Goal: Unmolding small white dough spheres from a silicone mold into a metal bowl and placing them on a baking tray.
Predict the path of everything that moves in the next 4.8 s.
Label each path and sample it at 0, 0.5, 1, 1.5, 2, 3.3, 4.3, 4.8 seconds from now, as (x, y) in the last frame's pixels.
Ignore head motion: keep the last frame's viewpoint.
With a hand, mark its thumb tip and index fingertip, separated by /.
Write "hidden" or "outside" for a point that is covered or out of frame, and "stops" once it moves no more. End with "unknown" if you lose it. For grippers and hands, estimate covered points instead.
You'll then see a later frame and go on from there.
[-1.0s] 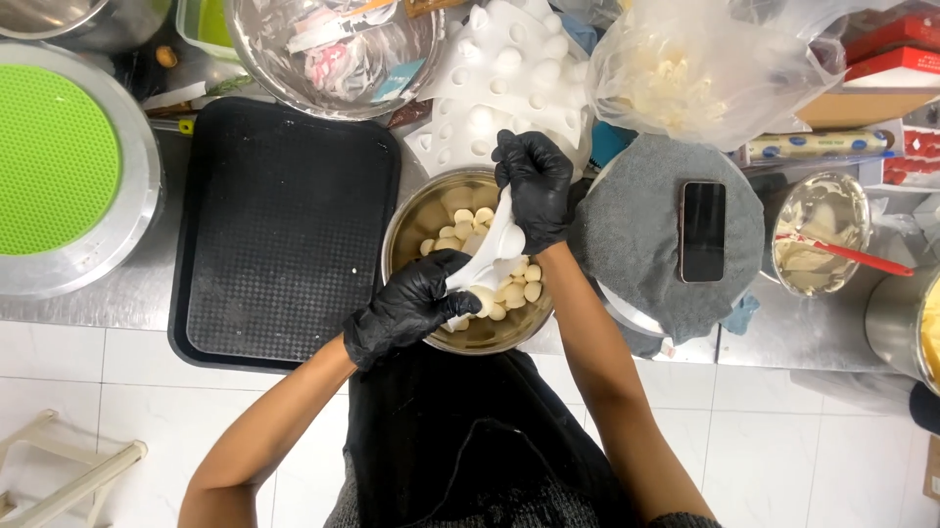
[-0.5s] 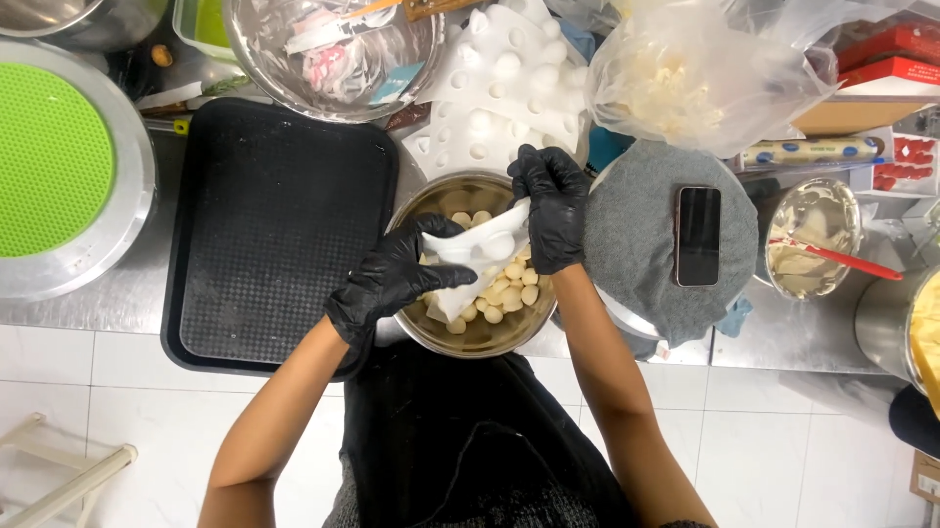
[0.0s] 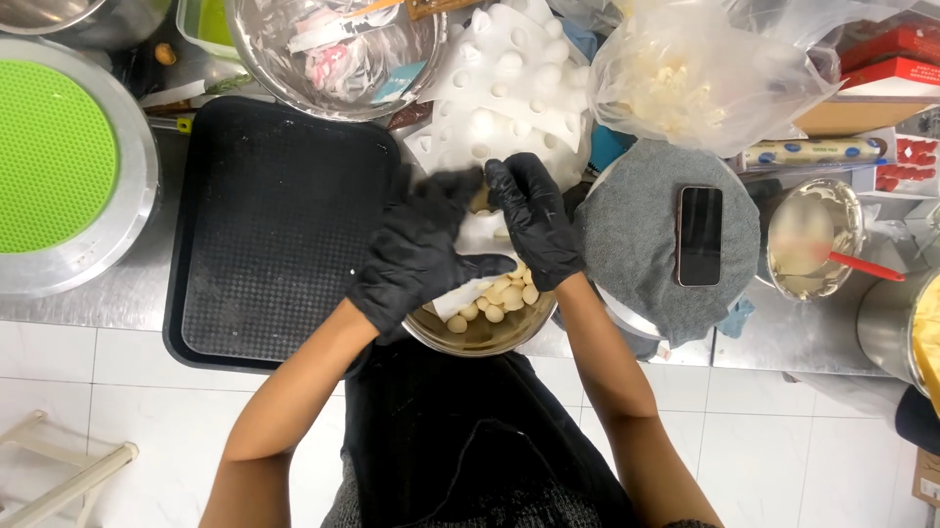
white silicone sphere mold: (477, 252) (470, 278) (474, 265) (477, 214) (495, 216) (506, 202) (504, 213) (505, 201)
small white dough sphere: hidden hidden hidden hidden hidden hidden (502, 273) (477, 253)
left hand: (505, 256)/(465, 144) (488, 249)/(487, 242) (485, 263)/(478, 235) (462, 246)/(468, 228) (461, 233)/(468, 229) (497, 277)/(488, 221) (494, 283)/(496, 229) (468, 258)/(461, 193)
right hand: (496, 174)/(495, 182) (517, 202)/(508, 200) (529, 167)/(516, 192) (574, 142)/(551, 136) (532, 196)/(542, 170) (548, 176)/(563, 154) (548, 183)/(570, 163) (554, 182)/(559, 166)

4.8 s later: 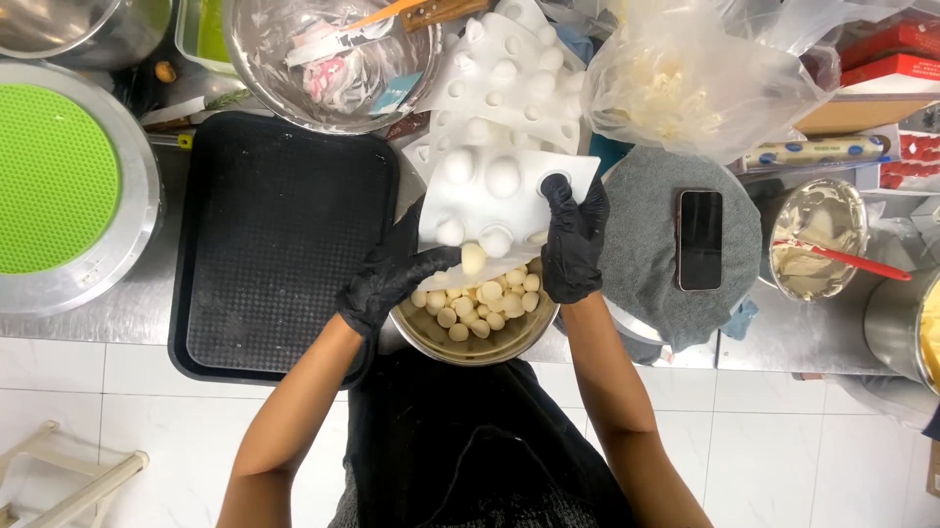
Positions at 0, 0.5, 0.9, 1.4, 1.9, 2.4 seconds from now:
white silicone sphere mold: (499, 205) (500, 210) (507, 206) (498, 232) (482, 215) (500, 215)
left hand: (464, 264)/(456, 199) (490, 268)/(486, 208) (506, 244)/(496, 218) (498, 231)/(486, 215) (468, 210)/(465, 190) (461, 244)/(462, 218)
right hand: (548, 186)/(552, 170) (551, 181)/(549, 169) (562, 193)/(558, 178) (549, 179)/(528, 165) (515, 209)/(502, 203) (566, 174)/(536, 157)

